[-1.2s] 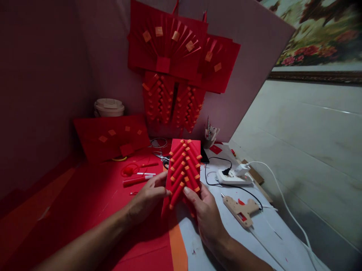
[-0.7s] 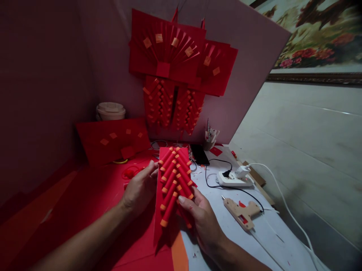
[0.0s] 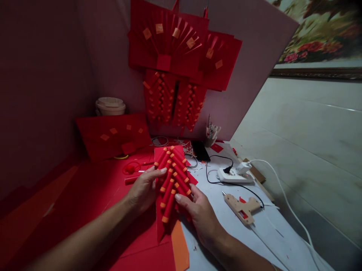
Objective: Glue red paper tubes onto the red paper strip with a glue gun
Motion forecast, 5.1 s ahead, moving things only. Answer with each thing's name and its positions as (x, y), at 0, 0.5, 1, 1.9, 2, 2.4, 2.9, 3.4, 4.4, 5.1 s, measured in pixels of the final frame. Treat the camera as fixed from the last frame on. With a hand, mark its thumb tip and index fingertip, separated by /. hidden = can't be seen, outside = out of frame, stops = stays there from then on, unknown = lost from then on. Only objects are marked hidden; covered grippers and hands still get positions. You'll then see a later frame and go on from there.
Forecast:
red paper strip with orange-tipped red tubes: (172, 183) (172, 182) (178, 185) (176, 184) (176, 184) (178, 183) (186, 173) (182, 170) (182, 165) (188, 163)
left hand: (169, 170)/(171, 165) (175, 176)/(174, 171) (181, 183)/(182, 177) (178, 180)/(179, 175) (178, 181)/(179, 175) (178, 178)/(181, 171) (185, 189)/(186, 177) (184, 185)/(184, 176) (186, 188)/(183, 182) (186, 190)/(186, 184)
right hand: (175, 194)/(174, 182) (176, 193)/(175, 180) (185, 182)/(182, 175) (187, 183)/(185, 175) (185, 184)/(184, 176) (187, 183)/(185, 175) (192, 178)/(191, 170) (188, 181)/(188, 174) (184, 185)/(186, 174) (190, 182)/(191, 171)

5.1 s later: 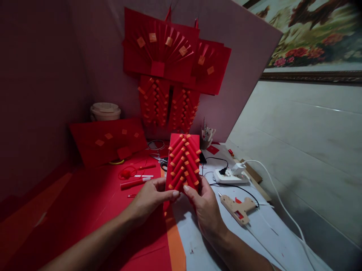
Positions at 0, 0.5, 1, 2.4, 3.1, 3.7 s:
red paper strip with orange-tipped red tubes: (183, 166) (167, 185) (169, 188) (172, 199) (176, 199) (175, 200)
left hand: (182, 194)/(182, 188) (170, 175)/(171, 174) (174, 182)/(172, 175) (176, 186)/(180, 180) (180, 186)/(179, 178) (171, 173)/(172, 176)
right hand: (185, 185)/(186, 174) (173, 195)/(173, 186) (180, 187)/(177, 185) (195, 175)/(192, 178) (189, 178)/(186, 180) (185, 182)/(182, 183)

